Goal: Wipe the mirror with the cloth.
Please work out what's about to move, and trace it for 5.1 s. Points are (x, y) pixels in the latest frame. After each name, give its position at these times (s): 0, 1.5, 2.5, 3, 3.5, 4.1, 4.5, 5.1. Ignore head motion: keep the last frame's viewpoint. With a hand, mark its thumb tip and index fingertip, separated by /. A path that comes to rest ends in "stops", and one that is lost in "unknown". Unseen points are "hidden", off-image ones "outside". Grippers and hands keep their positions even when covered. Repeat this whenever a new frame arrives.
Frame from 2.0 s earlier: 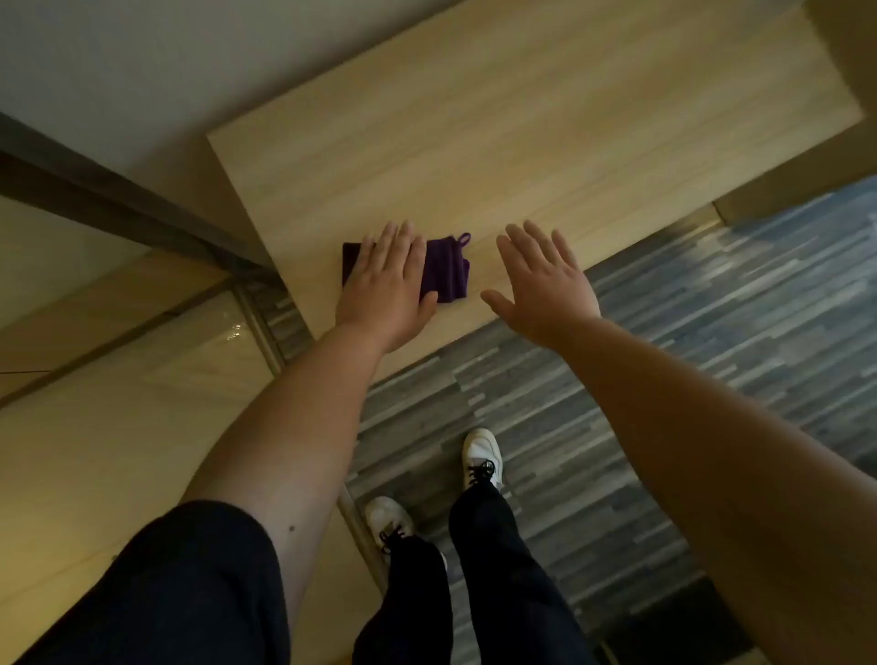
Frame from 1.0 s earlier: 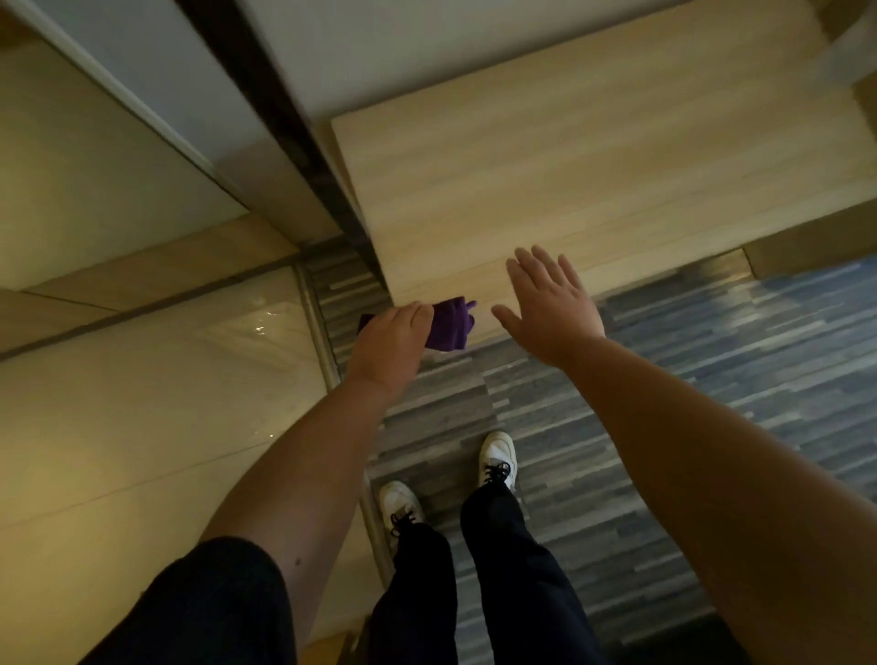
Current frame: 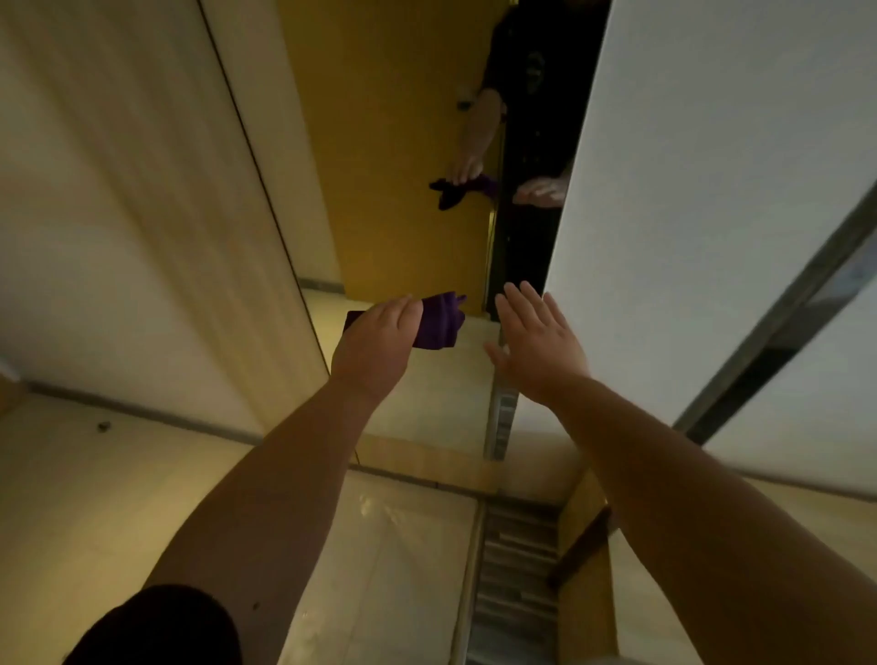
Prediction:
purple cloth: (407, 324) outside (287, 14) outside outside outside outside outside
left hand: (394, 339)/(409, 308) outside (303, 35)/outside outside outside outside outside outside
right hand: (485, 334)/(501, 285) outside outside outside outside outside outside outside

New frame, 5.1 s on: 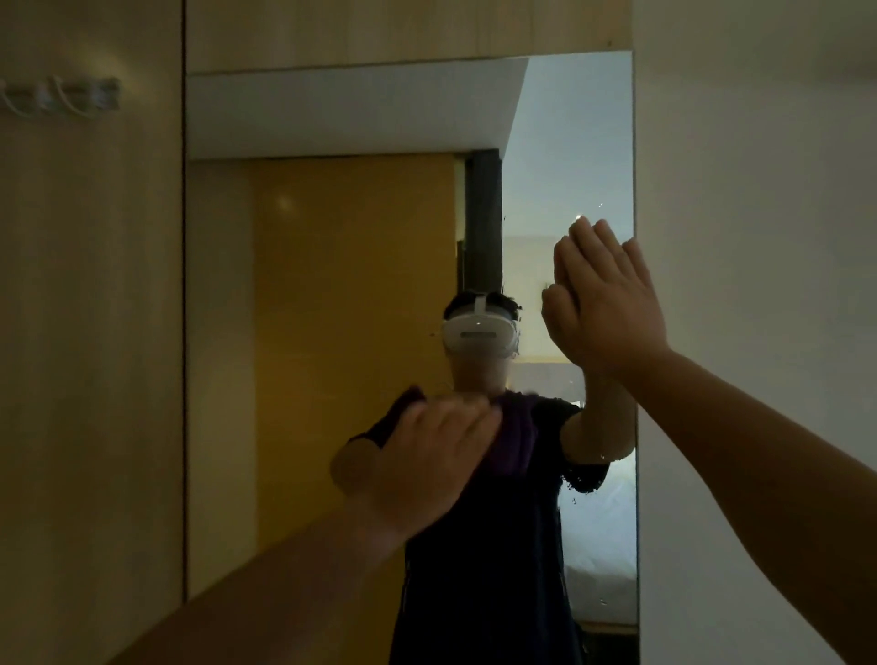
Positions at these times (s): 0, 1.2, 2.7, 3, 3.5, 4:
purple cloth: (466, 439) (570, 422) (370, 415) (178, 440) (251, 415) outside
left hand: (466, 432)/(489, 401) (579, 424)/(600, 387) (396, 429)/(401, 388) (200, 442)/(213, 405) (276, 438)/(270, 386) outside
right hand: (557, 282)/(567, 237) (651, 277)/(660, 239) (516, 376)/(525, 326) (362, 488)/(386, 429) (357, 500)/(387, 441) (356, 500)/(384, 443)

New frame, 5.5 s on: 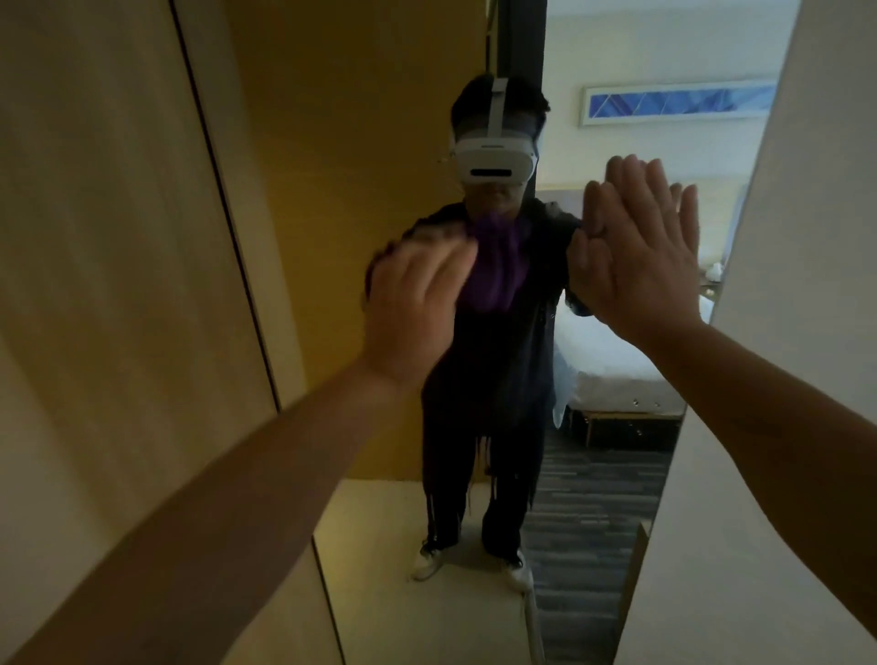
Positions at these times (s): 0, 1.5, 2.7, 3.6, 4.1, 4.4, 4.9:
purple cloth: (441, 271) (594, 162) (688, 172) (624, 433) (418, 394) (314, 432) (327, 488)
left hand: (449, 274)/(461, 241) (625, 197)/(638, 115) (719, 203)/(736, 133) (633, 439)/(664, 418) (432, 391)/(454, 369) (319, 430)/(345, 404) (331, 487)/(345, 463)
right hand: (590, 232)/(609, 174) (683, 245)/(721, 183) (755, 221)/(802, 163) (769, 232)/(801, 179) (569, 351)/(578, 289) (440, 418)/(450, 358) (420, 499)/(425, 453)

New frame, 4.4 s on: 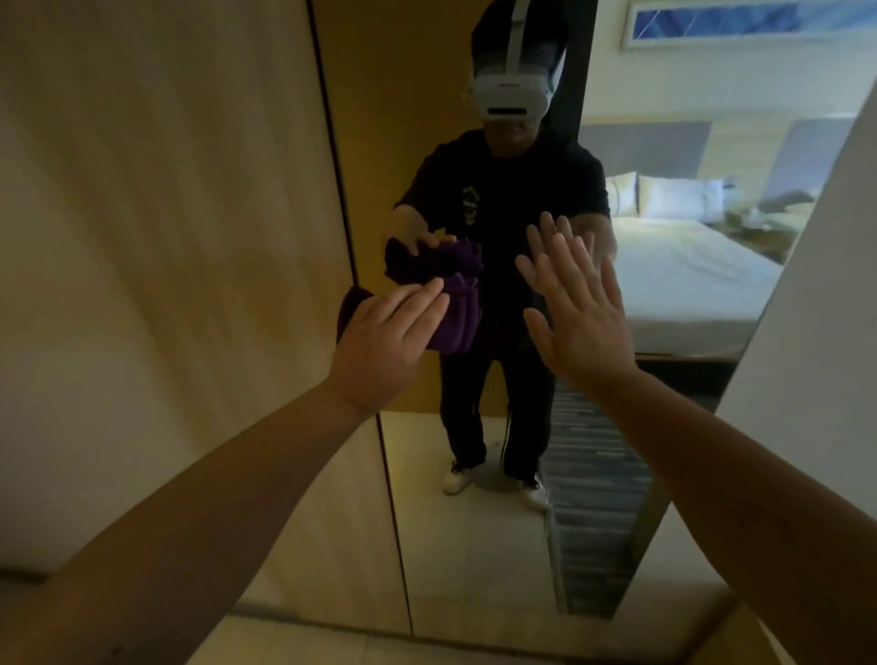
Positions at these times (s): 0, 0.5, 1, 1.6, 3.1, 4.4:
purple cloth: (410, 317) (405, 381) (400, 414) (421, 372) (474, 509) (536, 502)
left hand: (416, 314)/(437, 292) (409, 380)/(422, 359) (420, 414)/(413, 399) (441, 386)/(438, 357) (480, 514)/(494, 498) (541, 507)/(556, 489)
right hand: (529, 307)/(538, 251) (489, 395)/(495, 353) (484, 414)/(502, 380) (486, 414)/(503, 382) (562, 414)/(575, 381) (634, 432)/(655, 402)

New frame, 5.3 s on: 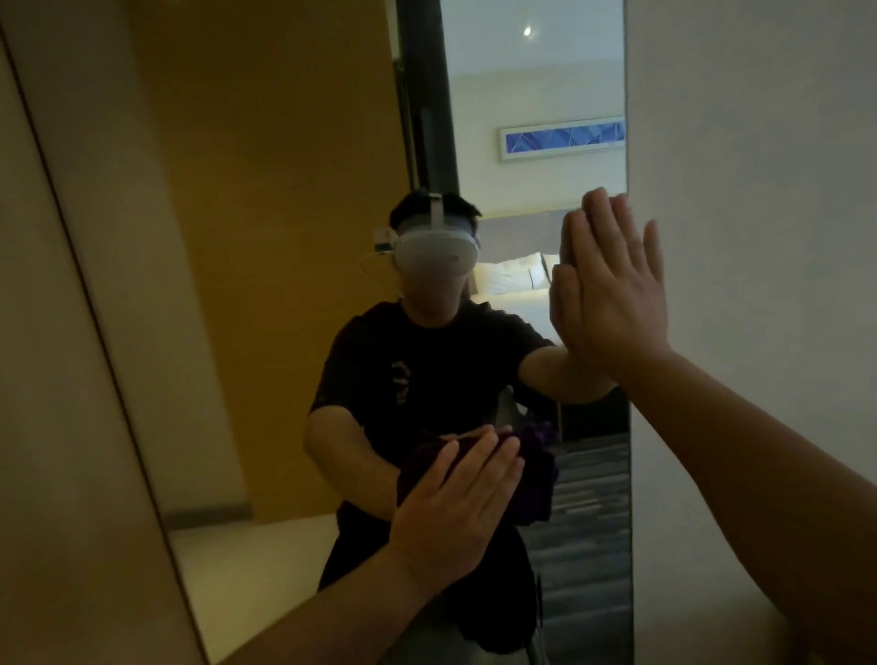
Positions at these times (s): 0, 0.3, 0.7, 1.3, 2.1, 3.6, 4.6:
purple cloth: (477, 480) (477, 411) (495, 38) (559, 470) (380, 475) outside outside
left hand: (493, 495)/(512, 453) (486, 412)/(507, 378) (541, 55)/outside (576, 490)/(596, 451) (401, 472)/(415, 438) outside outside
right hand: (567, 259)/(581, 208) (616, 241)/(636, 191) (653, 243)/(689, 195) (661, 275)/(684, 230) (484, 377)/(490, 322) (347, 509)/(347, 459) (438, 557)/(432, 515)

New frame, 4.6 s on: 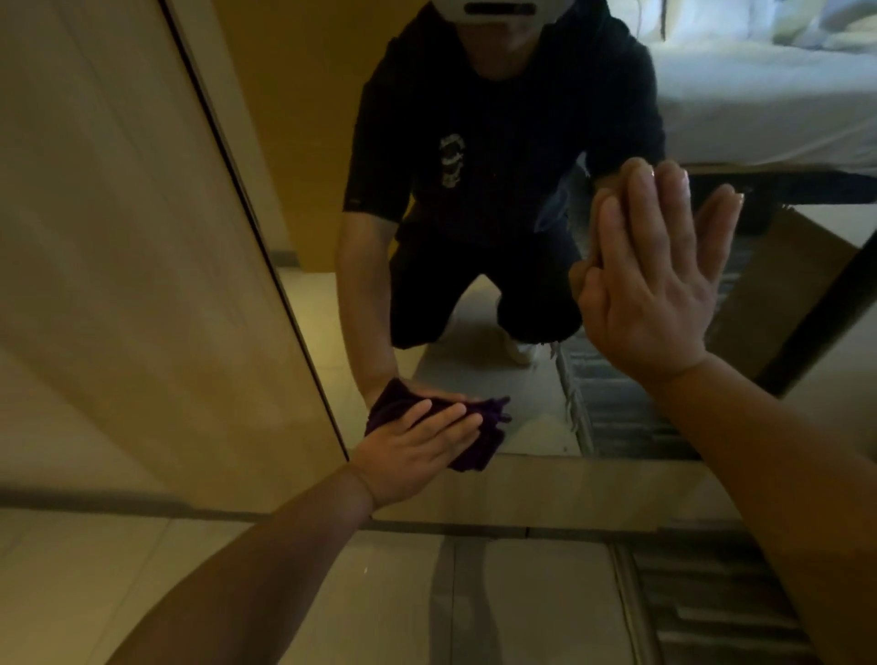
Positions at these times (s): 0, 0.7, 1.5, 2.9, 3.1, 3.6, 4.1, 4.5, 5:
purple cloth: (432, 431) (585, 196) (597, 316) outside (867, 174) (670, 418) (820, 272) (655, 451) (533, 427)
left hand: (443, 448)/(473, 420) (615, 211)/(652, 168) (622, 323)/(646, 301) outside outside (686, 439)/(719, 417) (871, 297)/outside (669, 478)/(695, 458) (552, 426)/(568, 410)
right hand: (598, 254)/(618, 184) (699, 235)/(777, 154) (798, 284)/(844, 205) outside outside outside outside outside (660, 356)/(678, 295)

